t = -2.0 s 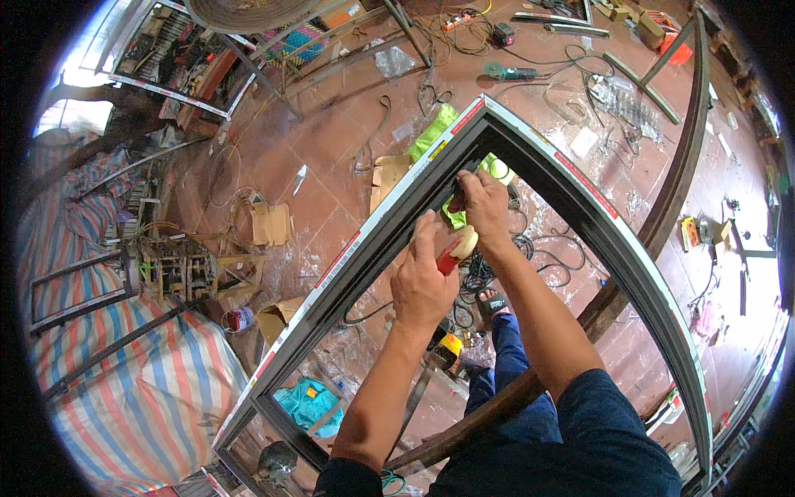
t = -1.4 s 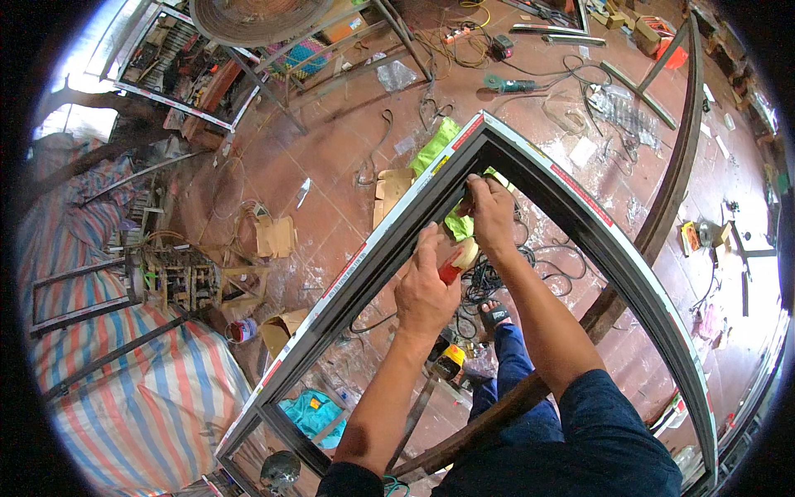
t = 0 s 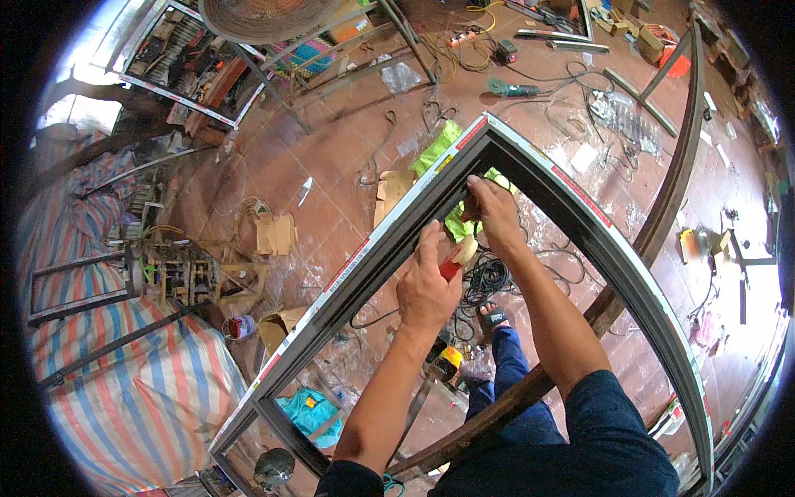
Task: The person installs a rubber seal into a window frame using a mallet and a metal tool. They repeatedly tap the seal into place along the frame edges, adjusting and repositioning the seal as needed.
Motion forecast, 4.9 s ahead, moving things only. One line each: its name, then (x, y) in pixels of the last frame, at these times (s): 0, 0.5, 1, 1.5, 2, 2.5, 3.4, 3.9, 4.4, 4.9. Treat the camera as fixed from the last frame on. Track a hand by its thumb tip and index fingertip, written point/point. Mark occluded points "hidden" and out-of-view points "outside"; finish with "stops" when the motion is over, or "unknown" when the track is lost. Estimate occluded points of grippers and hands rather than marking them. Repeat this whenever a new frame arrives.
red-handled seal roller with cream wheels: (447, 271) (450, 270) (447, 271) (442, 273) (431, 286) (422, 285) (397, 326) stops
black rubber seal strip: (451, 209) (447, 209) (439, 213) (437, 222) (422, 227) (414, 236) (385, 274) (402, 257) (408, 246) (417, 235)
left hand: (456, 265)/(438, 230) (457, 263)/(437, 223) (455, 263)/(436, 228) (454, 261)/(440, 227) (441, 272)/(423, 235) (430, 275)/(412, 238) (406, 316)/(383, 282) (399, 315)/(379, 280) stops
right hand: (470, 179)/(466, 196) (461, 192)/(460, 206) (452, 206)/(453, 218) (438, 213)/(441, 229) (427, 220)/(432, 237) (419, 233)/(423, 249) (398, 271)/(401, 280) (426, 229)/(429, 240) (447, 211)/(448, 215) (465, 184)/(466, 195)

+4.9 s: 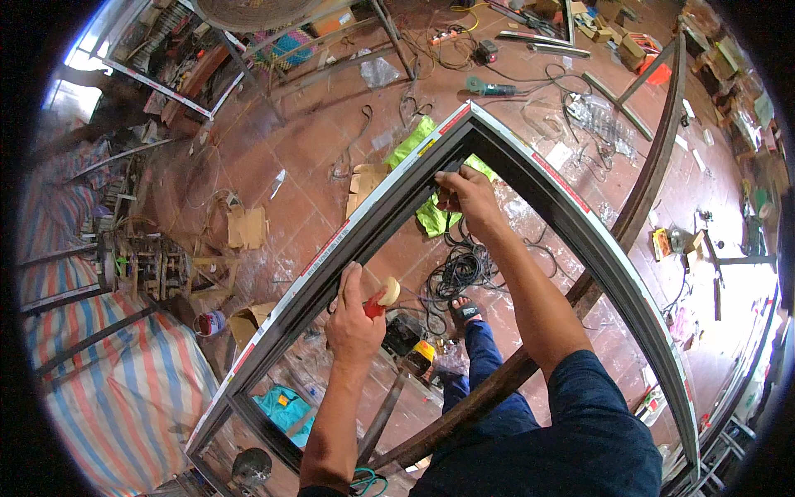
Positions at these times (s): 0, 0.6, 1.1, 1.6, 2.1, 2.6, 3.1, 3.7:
red-handled seal roller with cream wheels: (369, 311) (369, 311) (370, 310) (352, 319) (292, 363) (302, 373) (357, 331) (371, 330)
black rubber seal strip: (394, 221) (400, 216) (403, 212) (393, 218) (347, 274) (342, 280) (352, 270) (381, 242)
left hand: (377, 299)/(355, 266) (379, 301)/(356, 266) (379, 303)/(357, 265) (369, 305)/(345, 272) (302, 345)/(298, 336) (317, 358)/(315, 349) (363, 317)/(360, 310) (376, 321)/(371, 316)
right hand: (442, 172)/(443, 184) (456, 159)/(447, 175) (467, 160)/(465, 156) (457, 162)/(443, 178) (361, 254)/(359, 271) (354, 264)/(358, 277) (364, 255)/(367, 262) (425, 197)/(425, 202)

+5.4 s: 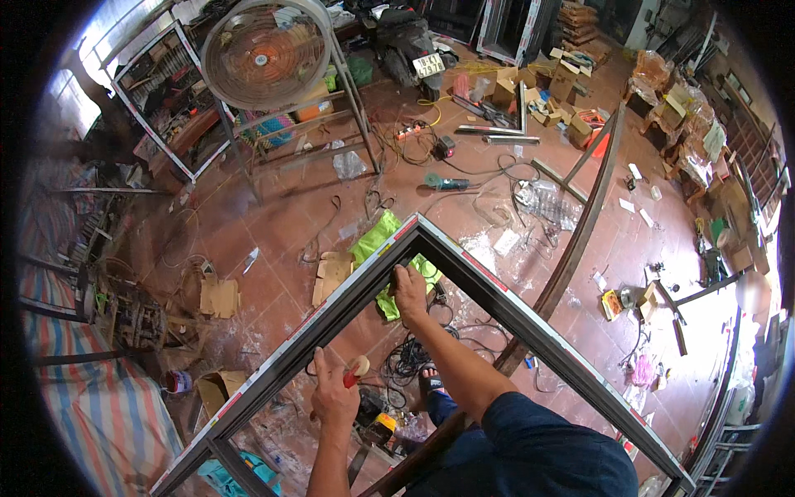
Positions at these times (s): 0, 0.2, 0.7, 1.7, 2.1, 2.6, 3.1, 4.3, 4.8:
red-handled seal roller with cream wheels: (344, 385) (344, 384) (342, 384) (291, 352) (331, 307) (335, 308) (346, 295) (367, 270) (379, 254)
black rubber seal strip: (356, 309) (358, 303) (358, 302) (341, 321) (332, 333) (333, 332) (338, 327) (367, 292) (380, 278)
left hand: (351, 380)/(344, 372) (347, 373)/(339, 366) (348, 376)/(342, 368) (303, 341)/(310, 342) (326, 308)/(337, 316) (318, 310)/(330, 319) (330, 293)/(342, 307) (347, 256)/(366, 275) (364, 232)/(380, 257)
right hand: (399, 266)/(396, 280) (400, 255)/(394, 271) (414, 247)/(403, 257) (349, 309)/(349, 324) (338, 330)/(337, 342) (337, 327)/(338, 340) (338, 327)/(341, 335) (375, 286)/(373, 296) (384, 277)/(379, 291)

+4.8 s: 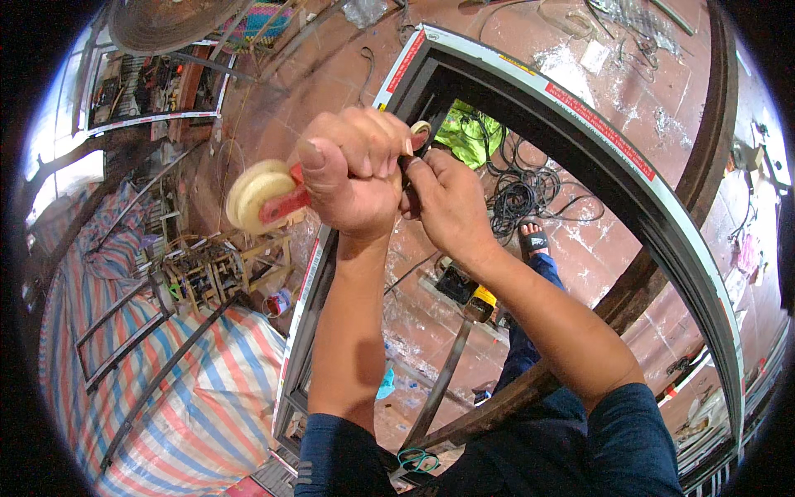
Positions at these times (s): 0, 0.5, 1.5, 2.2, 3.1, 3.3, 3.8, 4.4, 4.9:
red-handled seal roller with cream wheels: (342, 165) (354, 195) (350, 154) (369, 107) (346, 136) (339, 165) (326, 191) (296, 268) (294, 285)
black rubber seal strip: (407, 168) (408, 180) (406, 167) (417, 158) (411, 166) (410, 165) (413, 148) (384, 202) (381, 213)
left hand: (272, 147)/(355, 162) (295, 216)/(368, 201) (260, 153)/(350, 157) (282, 80)/(365, 107) (295, 80)/(357, 127) (281, 119)/(343, 160) (264, 169)/(337, 190) (245, 268)/(310, 268) (249, 286)/(298, 293)
right hand: (413, 165)/(413, 188) (408, 176)/(416, 176) (407, 175)/(418, 180) (406, 173)/(416, 179) (404, 173)/(415, 176) (404, 178)/(413, 180) (433, 114)/(431, 144) (393, 191)/(401, 210) (394, 184)/(399, 206)

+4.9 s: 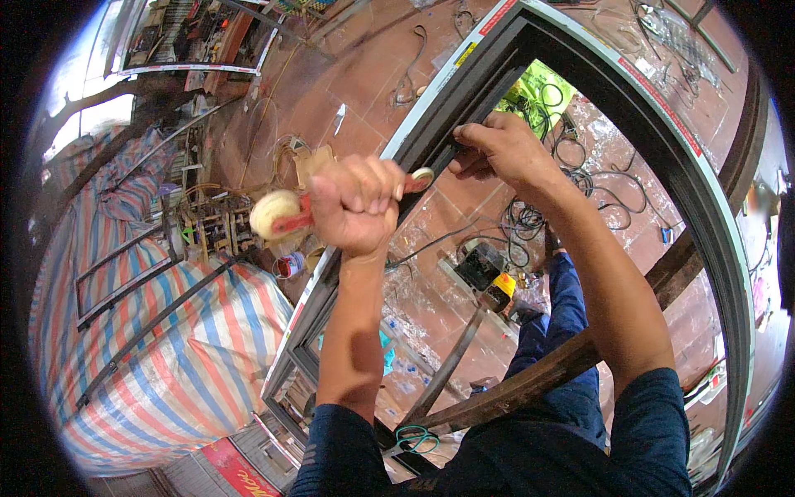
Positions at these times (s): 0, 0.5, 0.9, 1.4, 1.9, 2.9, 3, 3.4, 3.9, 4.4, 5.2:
red-handled seal roller with cream wheels: (348, 199) (325, 241) (323, 254) (292, 344) outside (447, 479) (452, 476) (456, 469) (404, 456) (421, 287) (335, 325)
black rubber seal strip: (441, 157) (426, 182) (421, 185) (420, 193) (383, 244) (426, 175) (424, 182) (425, 180) (402, 212) (403, 233) (360, 274)
left hand: (298, 189)/(349, 211) (280, 236)/(329, 251) (284, 256)/(326, 263) (304, 327)/(321, 339) (390, 494)/(399, 485) (453, 463)/(454, 467) (458, 460)/(460, 463) (465, 450)/(468, 460) (407, 440)/(415, 444) (425, 270)/(414, 255) (339, 312)/(334, 312)
right hand: (460, 130)/(459, 154) (455, 126)/(456, 144) (459, 127)/(462, 148) (466, 120)/(462, 135) (391, 225)/(393, 226) (528, 42)/(520, 54) (530, 42)/(523, 53) (533, 38)/(522, 50) (416, 176)/(420, 191) (399, 215)/(408, 224) (395, 227)/(401, 235)

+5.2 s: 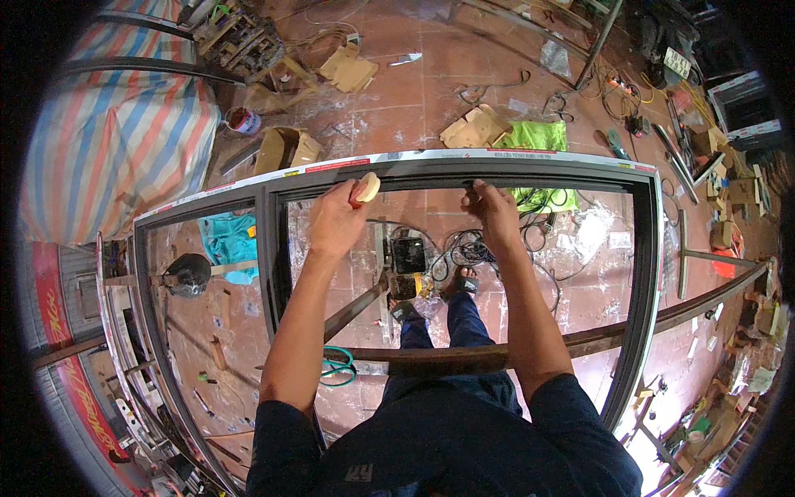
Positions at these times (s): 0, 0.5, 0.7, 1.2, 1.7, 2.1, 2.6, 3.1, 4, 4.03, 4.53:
red-handled seal roller with cream wheels: (350, 203) (360, 203) (357, 204) (357, 205) (356, 207) (361, 202) (325, 210) (326, 204) (334, 203) (335, 206) (288, 208)
black rubber seal strip: (422, 184) (423, 186) (418, 187) (409, 187) (400, 187) (394, 190) (370, 189) (363, 229) (358, 192) (357, 191) (330, 249)
left hand: (373, 195)/(359, 191) (378, 194)/(370, 193) (375, 194)/(364, 194) (373, 194)/(365, 193) (376, 193)/(364, 193) (378, 196)/(364, 195) (342, 200)/(333, 194) (344, 193)/(336, 191) (348, 202)/(336, 201) (348, 207)/(335, 205) (306, 200)/(302, 204)
right hand: (482, 181)/(475, 189) (475, 182)/(467, 186) (466, 186)/(459, 190) (438, 184)/(430, 187) (415, 186)/(408, 194) (405, 187)/(398, 196) (403, 185)/(398, 194) (391, 188)/(386, 194) (365, 185)/(363, 191) stops

